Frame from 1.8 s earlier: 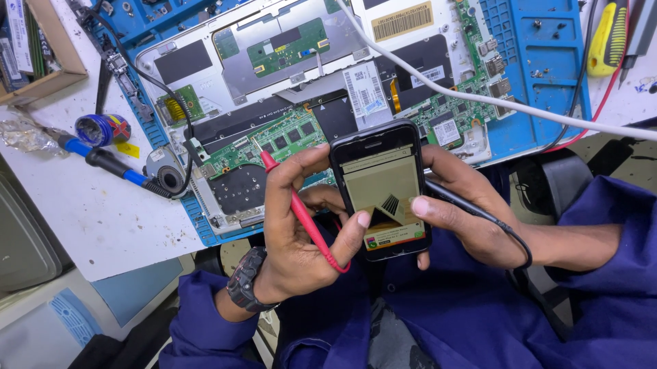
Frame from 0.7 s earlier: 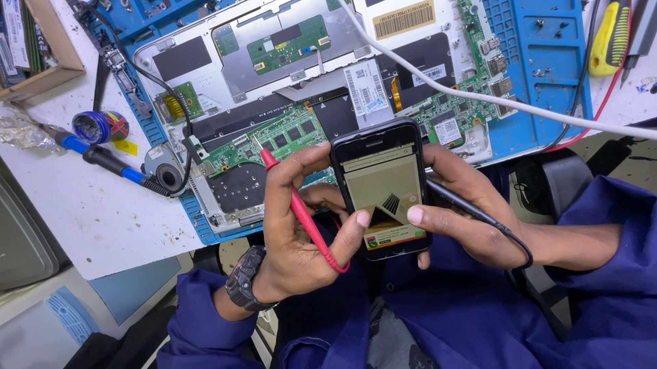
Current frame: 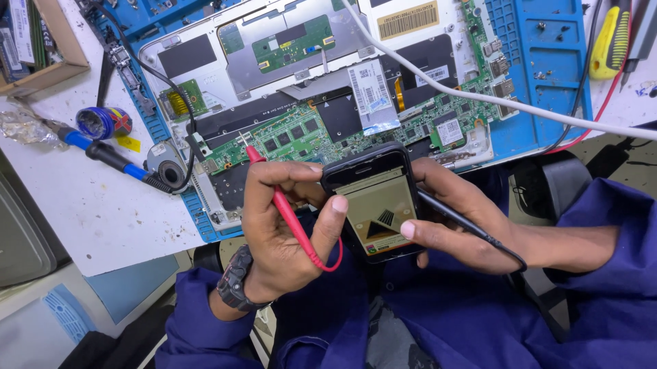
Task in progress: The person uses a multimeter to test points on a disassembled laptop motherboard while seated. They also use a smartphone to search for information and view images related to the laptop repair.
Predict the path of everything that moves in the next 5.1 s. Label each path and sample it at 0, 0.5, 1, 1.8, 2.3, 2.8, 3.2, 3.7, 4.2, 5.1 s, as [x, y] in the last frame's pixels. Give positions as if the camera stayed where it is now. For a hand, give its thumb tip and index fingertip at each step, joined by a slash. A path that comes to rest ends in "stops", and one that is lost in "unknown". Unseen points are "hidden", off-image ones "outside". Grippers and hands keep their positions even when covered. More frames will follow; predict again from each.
black smartphone: [376, 207] [385, 193] [386, 192] [387, 191] [387, 191] [387, 191] [387, 191] [388, 192] [388, 191] [370, 218]
red multimeter probe: [285, 210] [302, 209] [302, 209] [301, 209] [301, 209] [301, 210] [301, 210] [301, 210] [300, 212] [275, 250]
black multimeter probe: [454, 216] [458, 208] [462, 206] [461, 205] [461, 205] [461, 205] [461, 206] [461, 206] [461, 206] [453, 255]
left hand: [338, 199]/[312, 177] [364, 216]/[327, 157] [361, 219]/[327, 156] [361, 218]/[327, 156] [361, 216]/[326, 155] [360, 218]/[325, 155] [360, 217]/[327, 156] [360, 218]/[326, 157] [360, 220]/[326, 158] [293, 224]/[298, 175]
right hand: [405, 228]/[386, 185] [399, 225]/[396, 171] [408, 216]/[397, 168] [406, 214]/[395, 171] [405, 220]/[398, 172] [405, 222]/[399, 167] [407, 220]/[396, 168] [407, 214]/[394, 168] [406, 216]/[394, 166] [394, 279]/[362, 212]

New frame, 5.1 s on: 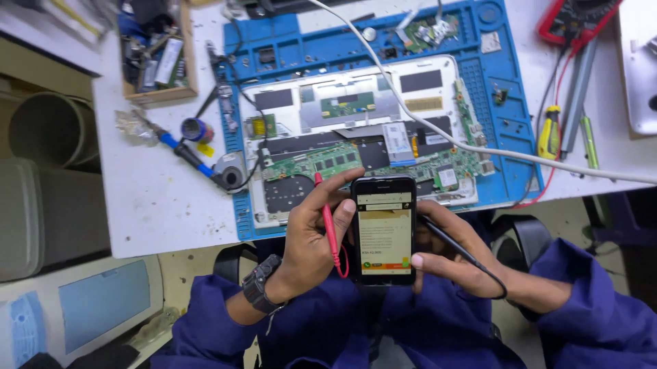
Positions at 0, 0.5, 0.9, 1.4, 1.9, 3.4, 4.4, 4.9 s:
black smartphone: [384, 232] [134, 226] [146, 213] [157, 208] stops
red multimeter probe: [328, 221] [67, 246] [82, 220] [96, 285] [286, 280] [239, 194] [242, 198] [245, 197]
black multimeter probe: [450, 241] [469, 231] [484, 226] [498, 234] [466, 223] [405, 194] [407, 195] [377, 183]
left hand: [345, 203]/[355, 172] [77, 216]/[75, 192] [91, 208]/[90, 185] [132, 278]/[108, 272] [309, 308]/[312, 244] [264, 177]/[262, 164] stops
right hand: [408, 257]/[389, 209] [436, 243]/[413, 198] [447, 232]/[429, 190] [490, 237]/[463, 193] [444, 218]/[438, 183] [386, 201]/[377, 193] [388, 203]/[379, 192] [360, 195]/[353, 178]

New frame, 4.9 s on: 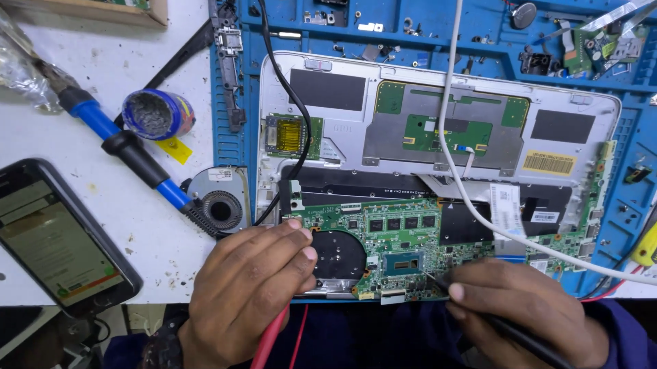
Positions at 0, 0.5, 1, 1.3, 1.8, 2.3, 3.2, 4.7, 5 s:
black multimeter probe: [500, 324] [460, 316] [451, 307] [450, 304] [462, 298] [456, 298] stops
left hand: [316, 273]/[315, 253] [314, 259]/[312, 251] [312, 259]/[310, 251] [314, 259]/[312, 250] [311, 259]/[309, 254] [310, 263]/[308, 254] [311, 261]/[309, 253] [310, 259]/[310, 252] [309, 256]/[310, 250]
right hand: [454, 317]/[450, 290] [425, 305]/[414, 279] [421, 299]/[408, 274] [421, 296]/[409, 272] [420, 281]/[420, 271] [412, 283]/[417, 283] [410, 286]/[418, 278] [417, 289]/[417, 278] [417, 288]/[417, 279]

